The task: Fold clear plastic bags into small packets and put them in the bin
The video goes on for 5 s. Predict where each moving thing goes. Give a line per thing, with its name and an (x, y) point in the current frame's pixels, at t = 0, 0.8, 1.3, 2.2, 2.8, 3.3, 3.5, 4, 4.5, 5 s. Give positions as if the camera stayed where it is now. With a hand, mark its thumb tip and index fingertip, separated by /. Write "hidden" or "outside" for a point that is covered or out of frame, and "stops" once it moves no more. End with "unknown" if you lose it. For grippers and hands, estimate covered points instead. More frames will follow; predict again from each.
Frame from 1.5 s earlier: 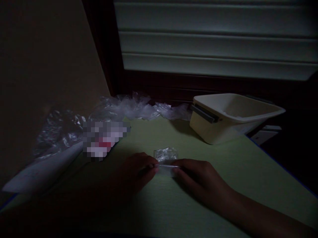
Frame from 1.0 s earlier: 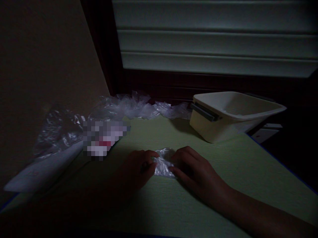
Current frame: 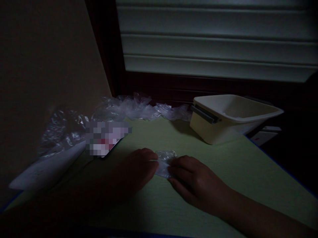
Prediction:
folded clear plastic packet: (164, 164) (163, 163) (164, 164) (165, 164) (167, 165) (165, 166) (163, 165) (163, 166) (162, 166) (166, 174)
left hand: (154, 167)/(157, 172) (156, 175)/(155, 177) (155, 174)/(159, 171) (155, 172)/(154, 179) (155, 167)/(157, 168) (153, 163)/(157, 161) (152, 162)/(156, 163) (150, 172)/(160, 174) (157, 174)/(161, 170) (153, 165)/(159, 172)
right hand: (171, 178)/(168, 178) (175, 181)/(167, 176) (175, 179)/(167, 171) (174, 179)/(168, 176) (175, 169)/(172, 175) (176, 167)/(170, 164) (176, 171)/(168, 165) (171, 180)/(159, 173) (175, 170)/(166, 170) (179, 160)/(171, 163)

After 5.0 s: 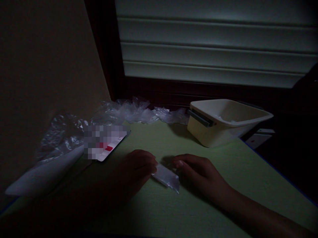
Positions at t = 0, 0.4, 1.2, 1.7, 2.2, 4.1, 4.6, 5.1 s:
folded clear plastic packet: (164, 177) (165, 186) (166, 169) (171, 174) (221, 133) hidden hidden hidden
left hand: (151, 169)/(157, 175) (154, 177)/(164, 180) unknown
right hand: (176, 163)/(169, 166) (169, 184)/(164, 186) (169, 175)/(170, 169) (172, 171)/(175, 175) (225, 129)/(221, 135) unknown

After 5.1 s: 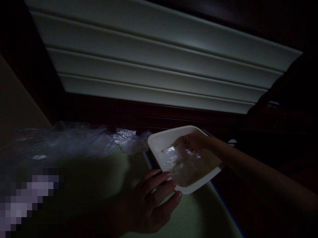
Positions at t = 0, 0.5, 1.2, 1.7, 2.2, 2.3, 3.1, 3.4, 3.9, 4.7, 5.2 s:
clear plastic glove-shaped bag: hidden hidden hidden hidden hidden (109, 158) (86, 229) (85, 231) outside outside (81, 231)
left hand: (166, 201)/(175, 197) (164, 201)/(177, 196) (118, 232)/(125, 216) (79, 227)/(81, 224) (81, 226)/(82, 221) (81, 225)/(83, 221) (85, 223)/(90, 217) (80, 225)/(86, 217) (77, 227)/(82, 229) outside (58, 220)/(68, 233)
right hand: (180, 145)/(180, 142) (179, 144)/(179, 140) (110, 161)/(112, 158) (93, 164)/(96, 154) (103, 165)/(107, 156) (104, 167)/(109, 158) (92, 234)/(95, 234) (92, 233)/(106, 223) (94, 236)/(103, 227) outside (109, 231)/(115, 214)

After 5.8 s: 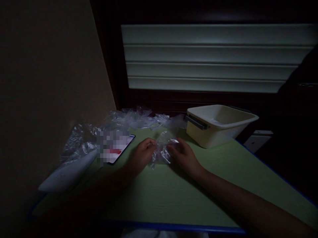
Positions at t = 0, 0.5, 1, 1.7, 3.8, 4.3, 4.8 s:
clear plastic glove-shaped bag: (163, 149) (163, 150) (163, 149) (163, 146) (168, 156) (171, 146) (166, 153)
left hand: (159, 142)/(157, 146) (153, 141)/(154, 145) (151, 144)/(153, 145) unknown
right hand: (168, 146)/(169, 144) (177, 148)/(175, 146) (179, 145)/(176, 144) (180, 139)/(178, 139) (187, 131)/(184, 143) (193, 128)/(189, 140) (182, 134)/(180, 139)

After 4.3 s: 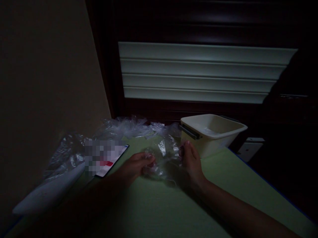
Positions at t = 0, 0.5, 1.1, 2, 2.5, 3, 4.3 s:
clear plastic glove-shaped bag: (165, 157) (159, 164) (159, 179) (159, 166) (148, 178) (150, 181) (166, 177)
right hand: (186, 139)/(182, 151) (175, 145)/(174, 150) (172, 155)/(171, 148) (171, 147)/(171, 151) (164, 159)/(164, 153) (169, 148)/(167, 151) (179, 143)/(178, 143)

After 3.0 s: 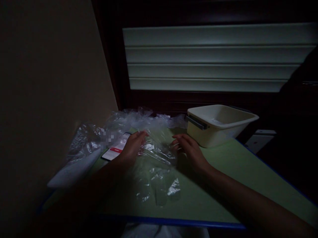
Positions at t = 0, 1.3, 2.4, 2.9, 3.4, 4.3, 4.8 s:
clear plastic glove-shaped bag: (158, 165) (172, 162) (173, 151) (171, 160) (172, 166) stops
left hand: (149, 131)/(147, 136) (154, 133)/(152, 139) (153, 130)/(153, 137) (151, 137)/(155, 145) (157, 149)/(158, 141) (163, 162)/(161, 150) (161, 164)/(160, 152)
right hand: (176, 137)/(173, 140) (186, 131)/(185, 132) (190, 126)/(189, 129) (182, 139)/(180, 140) (180, 140)/(175, 137) (187, 156)/(185, 160) (191, 139)/(186, 135)

